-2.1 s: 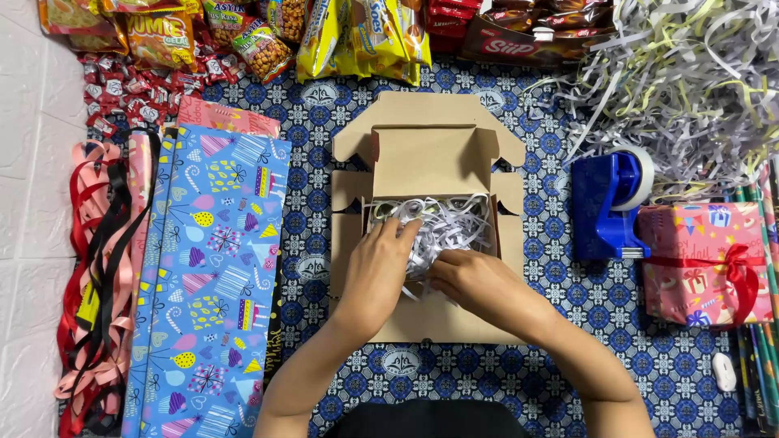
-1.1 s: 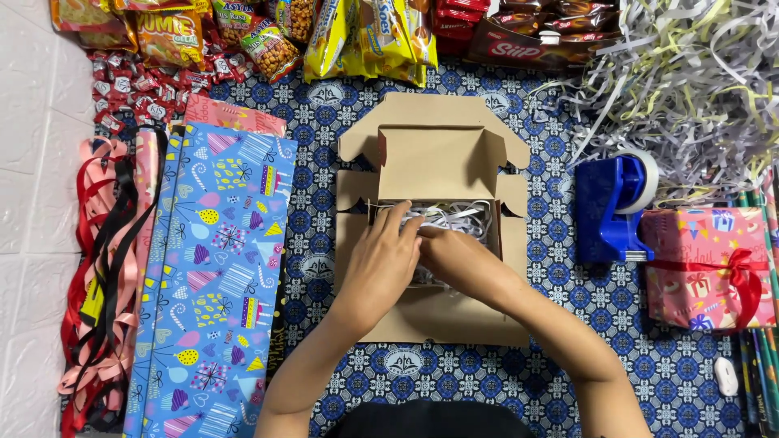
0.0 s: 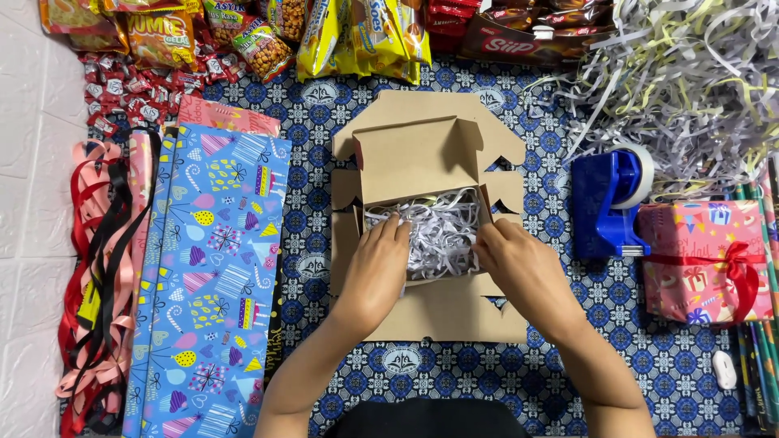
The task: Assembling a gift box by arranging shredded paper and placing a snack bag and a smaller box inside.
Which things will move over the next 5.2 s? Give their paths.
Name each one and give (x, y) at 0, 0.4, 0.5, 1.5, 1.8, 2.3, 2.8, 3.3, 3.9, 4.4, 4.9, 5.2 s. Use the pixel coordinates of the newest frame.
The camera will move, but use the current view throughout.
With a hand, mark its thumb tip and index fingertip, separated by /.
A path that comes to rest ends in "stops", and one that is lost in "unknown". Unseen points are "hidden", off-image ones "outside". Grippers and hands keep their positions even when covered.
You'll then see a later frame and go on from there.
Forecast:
left hand: (396, 260)/(405, 226) (380, 246)/(397, 221) (373, 239)/(384, 221) (386, 244)/(384, 218) (416, 252)/(421, 231) (404, 247)/(400, 232) (408, 235)/(412, 226) (404, 238)/(406, 232) (421, 239)/(421, 223) (409, 239)/(406, 223) (389, 241)/(404, 222) (376, 228)/(389, 218)
right hand: (478, 250)/(485, 253) (473, 251)/(473, 244) (449, 259)/(443, 254) (435, 252)/(423, 253) (453, 246)/(444, 226) (471, 253)/(447, 241) (466, 281)/(456, 284) (450, 244)/(434, 232) (429, 253)/(414, 232) (455, 243)/(448, 223) (451, 271)/(456, 275) (436, 255)/(434, 255)

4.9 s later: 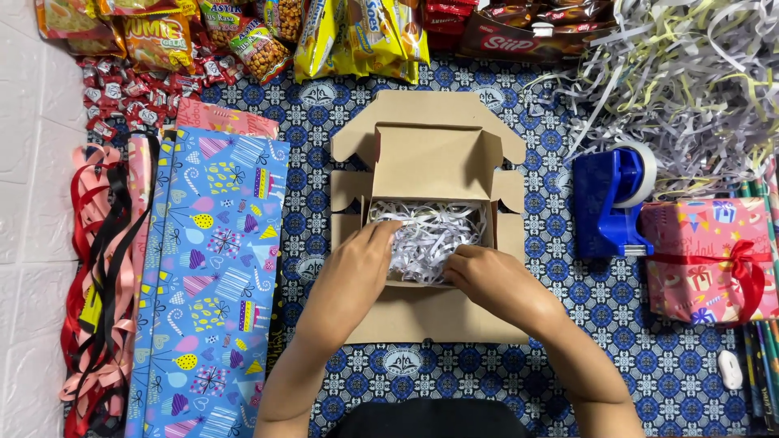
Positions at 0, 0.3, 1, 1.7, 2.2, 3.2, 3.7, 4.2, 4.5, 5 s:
bunch of white shredded paper: (430, 242) (424, 240) (425, 237) (430, 244) (425, 244) (424, 245) (427, 275) stops
yellow Walens Choco Soes bag: (380, 23) (380, 23) (380, 23) (380, 23) (380, 23) (380, 23) outside (365, 32) (418, 234) (424, 235)
left hand: (385, 244)/(401, 225) (372, 232)/(386, 222) (381, 236)/(384, 224) (419, 249)/(412, 236) (406, 248)/(401, 228) (380, 242)/(382, 221) (333, 257)/(335, 221) (330, 256)/(334, 222) (344, 256)/(353, 228) (404, 249)/(408, 231)
right hand: (450, 274)/(455, 277) (433, 258)/(432, 258) (400, 265)/(405, 260) (437, 253)/(432, 226) (434, 244)/(425, 222) (455, 239)/(454, 239) (340, 31)/outside (383, 77)/(391, 21) (448, 253)/(420, 226) (447, 242)/(431, 228)

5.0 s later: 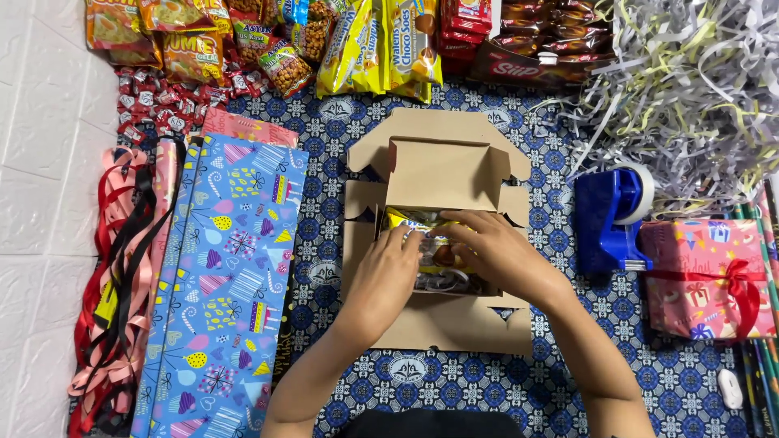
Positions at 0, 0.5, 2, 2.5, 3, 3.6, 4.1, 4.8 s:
left hand: (416, 254)/(420, 237) (418, 252)/(421, 233) (352, 185)/(364, 179) (379, 199)/(382, 191) (382, 206)/(386, 209) stops
right hand: (457, 249)/(441, 235) (462, 252)/(449, 238) (512, 197)/(504, 194) (499, 205)/(494, 205) (506, 217)/(490, 215) (502, 215)/(489, 212) (513, 213)/(492, 205) (509, 206)/(491, 199)

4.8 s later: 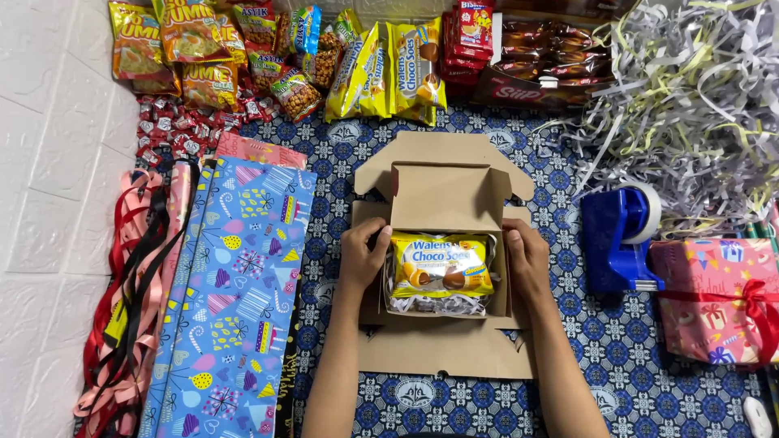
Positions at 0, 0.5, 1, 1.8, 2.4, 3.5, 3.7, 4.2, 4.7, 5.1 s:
small red Biskuat pack: (475, 26) (475, 26) (468, 18) (429, 291) (425, 298) (424, 297) (424, 297) (438, 299) stops
brown Siip snack bar: hidden hidden hidden hidden hidden (583, 48) (586, 39) (493, 244) (463, 293) (463, 291)
left hand: (390, 226)/(392, 225) (387, 225)/(390, 229) (389, 225)/(391, 229) (367, 213)/(383, 209) (418, 302)/(413, 295) (402, 295)/(389, 262) (398, 299)/(385, 265) (438, 302)/(431, 283) (427, 303)/(418, 297) (427, 303)/(416, 297)
right hand: (515, 228)/(497, 221) (501, 61)/(509, 59) (477, 23)/(498, 21) (439, 301)/(438, 287) (434, 301)/(438, 295) (571, 71)/(568, 58) (580, 60)/(581, 41) (504, 265)/(496, 243) (470, 298)/(473, 294) (470, 298)/(470, 292)

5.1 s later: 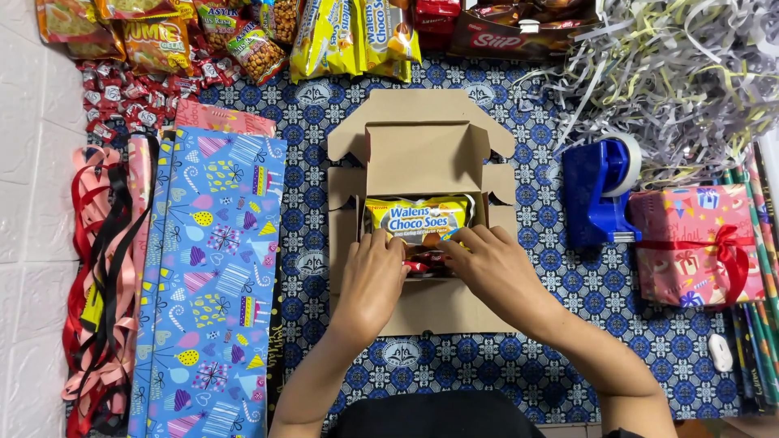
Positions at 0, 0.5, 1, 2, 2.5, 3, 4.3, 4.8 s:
small brown cardboard box with lid: (422, 207) (422, 207) (422, 207) (424, 203) (425, 199) (424, 178) stops
yellow Walens Choco Soes bag: (419, 225) (419, 225) (419, 225) (419, 225) (419, 225) (419, 225) (410, 197) (406, 192)
small red Biskuat pack: (413, 266) (412, 266) (394, 243) stops
brown Siip snack bar: (432, 257) (425, 255) (440, 238) stops
left hand: (407, 268)/(396, 263) (406, 267)/(396, 262) (370, 204)/(360, 170) (393, 227)/(363, 181) (388, 209)/(368, 177) (380, 187)/(364, 156) (375, 192)/(360, 165) (376, 187)/(358, 156)
right hand: (449, 260)/(449, 255) (441, 257)/(443, 265) (510, 208)/(513, 169) (467, 229)/(480, 188) (466, 225)/(483, 179) (465, 203)/(481, 153) (404, 212)/(390, 195) (446, 193)/(434, 180)

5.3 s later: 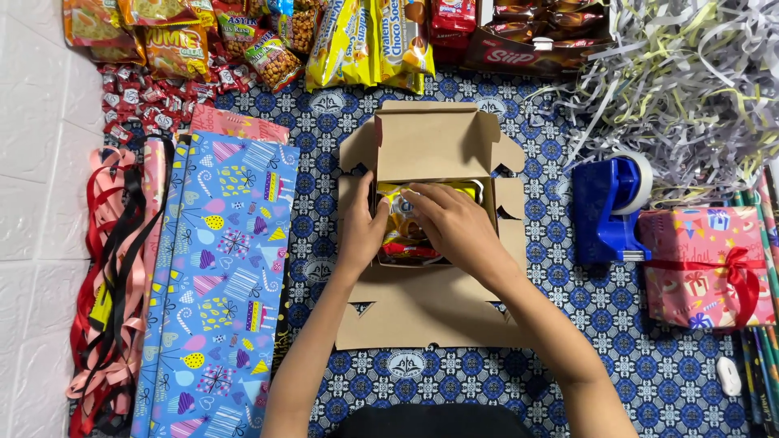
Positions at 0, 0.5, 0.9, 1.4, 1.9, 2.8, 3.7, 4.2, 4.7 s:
left hand: (387, 201)/(372, 170) (393, 206)/(370, 164) (394, 207)/(387, 199) (394, 214)/(389, 193) (394, 217)/(390, 194) (394, 219)/(391, 199) (396, 222)/(391, 207) stops

